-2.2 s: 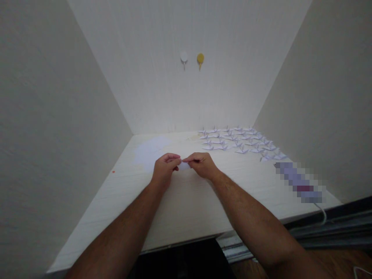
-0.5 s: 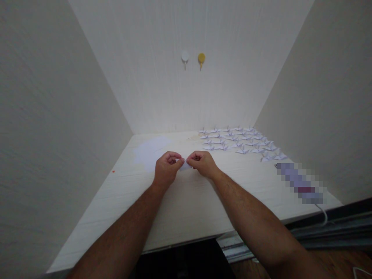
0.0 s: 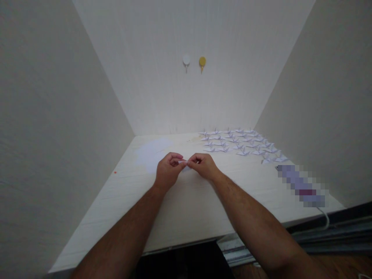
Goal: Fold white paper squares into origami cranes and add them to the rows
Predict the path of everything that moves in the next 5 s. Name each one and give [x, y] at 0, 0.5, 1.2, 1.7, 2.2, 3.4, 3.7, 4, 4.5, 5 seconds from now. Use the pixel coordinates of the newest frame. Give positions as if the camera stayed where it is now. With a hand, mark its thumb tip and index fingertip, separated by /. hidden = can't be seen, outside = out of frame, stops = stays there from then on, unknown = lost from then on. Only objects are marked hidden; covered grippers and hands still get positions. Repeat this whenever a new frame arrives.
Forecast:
left hand: [188, 163]/[182, 159] [185, 162]/[179, 158] [189, 166]/[184, 159] [187, 166]/[186, 162] [188, 167]/[186, 162] [189, 168]/[185, 165] [190, 169]/[185, 165] [190, 168]/[185, 165] [190, 167]/[185, 166] [186, 162]/[183, 162]

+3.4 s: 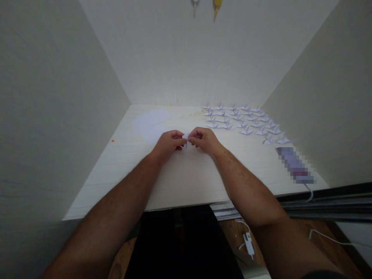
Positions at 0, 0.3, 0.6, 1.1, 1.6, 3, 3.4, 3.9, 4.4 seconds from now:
folded white paper: [186, 140] [187, 140] [187, 139] [187, 139] [184, 135] [184, 133] [184, 133] [185, 134] [186, 137]
left hand: [189, 141]/[184, 138] [190, 142]/[185, 139] [190, 141]/[185, 139] [190, 140]/[184, 140] [186, 135]/[183, 135] [186, 134]/[182, 136] [187, 135]/[182, 138] [189, 136]/[186, 139] [189, 138]/[186, 140]

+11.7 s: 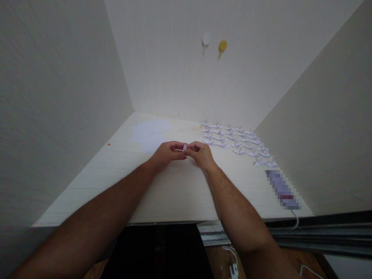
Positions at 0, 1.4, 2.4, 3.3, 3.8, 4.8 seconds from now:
left hand: [187, 156]/[188, 148] [187, 152]/[186, 148] [186, 148]/[184, 145] stops
right hand: [184, 151]/[186, 150] [185, 152]/[187, 152] [185, 149]/[189, 147] [187, 146]/[186, 146] [190, 148]/[186, 145] [194, 146]/[189, 147]

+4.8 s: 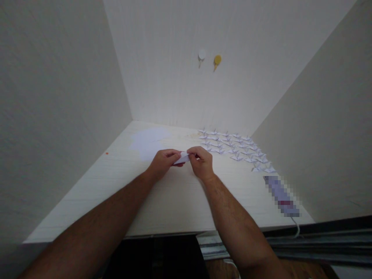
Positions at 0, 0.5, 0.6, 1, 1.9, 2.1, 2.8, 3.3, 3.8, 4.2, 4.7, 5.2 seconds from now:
left hand: [184, 155]/[184, 155] [184, 155]/[184, 156] [184, 155]/[184, 155] [182, 153]/[183, 152] [178, 149]/[177, 150] [179, 151]/[177, 151] [181, 155]/[178, 155] [180, 156]/[179, 156] [178, 155]/[179, 156] [176, 151]/[177, 152] [176, 149]/[179, 151] [180, 152]/[177, 153]
right hand: [192, 154]/[187, 155] [191, 155]/[187, 155] [189, 155]/[188, 153] [186, 154]/[187, 153] [187, 153]/[186, 149] [184, 154]/[186, 153] [183, 156]/[184, 156] [180, 159]/[182, 162] [181, 159]/[183, 163] stops

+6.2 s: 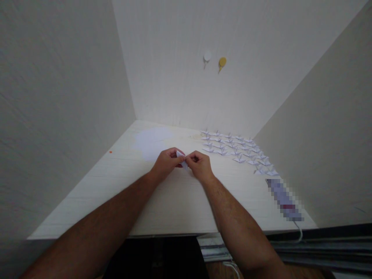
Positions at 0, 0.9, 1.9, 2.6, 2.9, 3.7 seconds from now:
right hand: [185, 158]/[187, 161] [190, 153]/[190, 156] [190, 155]/[192, 156] [194, 154]/[190, 152] stops

